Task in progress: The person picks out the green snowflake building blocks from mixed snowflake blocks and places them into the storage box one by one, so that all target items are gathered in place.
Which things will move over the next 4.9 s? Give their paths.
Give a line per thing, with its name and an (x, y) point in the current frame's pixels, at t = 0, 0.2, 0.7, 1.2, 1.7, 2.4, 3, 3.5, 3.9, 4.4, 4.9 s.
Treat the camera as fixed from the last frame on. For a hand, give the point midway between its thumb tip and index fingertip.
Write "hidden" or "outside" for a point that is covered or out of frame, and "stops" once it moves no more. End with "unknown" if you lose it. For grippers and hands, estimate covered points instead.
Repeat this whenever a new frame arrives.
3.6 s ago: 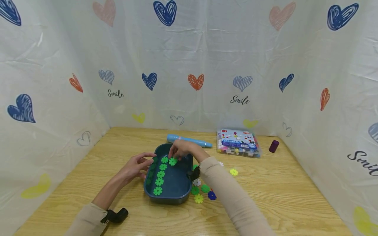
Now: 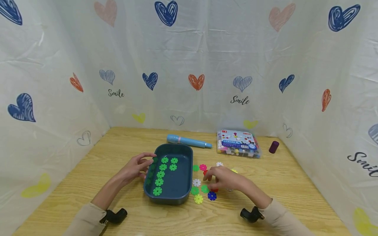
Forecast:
green snowflake block: (205, 189) (205, 189) (205, 188) (205, 188) (205, 186) (205, 174) (198, 161) (186, 158) (181, 159) (172, 163) (171, 169)
right hand: (205, 186) (204, 189) (202, 191) (202, 190) (202, 188) (203, 176) (195, 162) (183, 158) (178, 158) (169, 161) (168, 167)

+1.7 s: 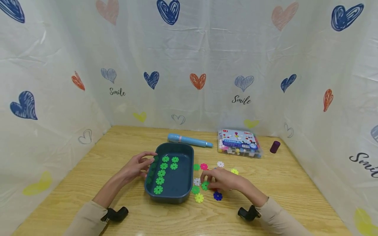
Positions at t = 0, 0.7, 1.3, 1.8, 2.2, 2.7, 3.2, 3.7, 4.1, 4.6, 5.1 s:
green snowflake block: (206, 186) (206, 174) (199, 160) (187, 158) (182, 158) (173, 162) (172, 168) (172, 171) stops
right hand: (203, 188) (204, 175) (196, 161) (184, 157) (179, 157) (170, 160) (169, 166) (168, 169) (168, 170) (173, 161) (189, 154)

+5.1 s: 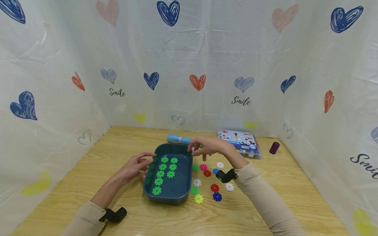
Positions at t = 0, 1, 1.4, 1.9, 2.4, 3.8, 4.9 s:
green snowflake block: (195, 190) (195, 190) (195, 190) (195, 190) (199, 192) (203, 191) (206, 187)
right hand: (188, 155) (202, 179) (196, 191) (194, 192) (197, 194) (200, 194) (202, 188)

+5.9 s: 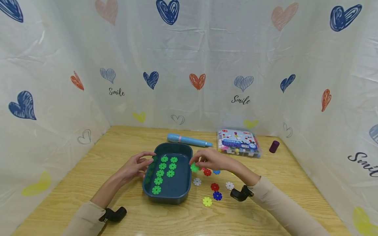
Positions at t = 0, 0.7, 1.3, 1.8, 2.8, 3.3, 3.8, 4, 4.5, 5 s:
green snowflake block: (194, 168) (181, 167) (175, 173) (172, 176) (168, 185) stops
right hand: (191, 167) (176, 166) (171, 172) (167, 175) (165, 177) (174, 162) (194, 159) (199, 162) (203, 166) (201, 166)

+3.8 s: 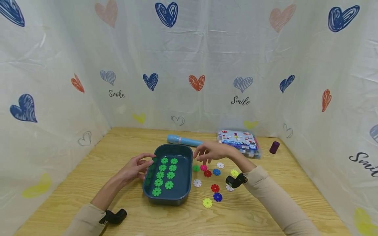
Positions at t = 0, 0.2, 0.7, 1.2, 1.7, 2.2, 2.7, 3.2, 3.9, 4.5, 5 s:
green snowflake block: (196, 168) (196, 168) (196, 168) (196, 168) (196, 168) (197, 168) (198, 168) (198, 168) (202, 167) (203, 157) (200, 153)
right hand: (194, 160) (199, 163) (203, 167) (201, 167) (195, 169) (194, 171) (196, 170) (195, 170) (200, 167) (200, 156) (197, 153)

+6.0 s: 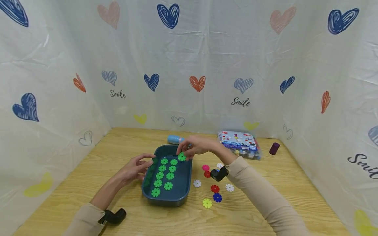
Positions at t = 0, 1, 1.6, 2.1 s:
green snowflake block: (182, 157) hidden (168, 190) (167, 192)

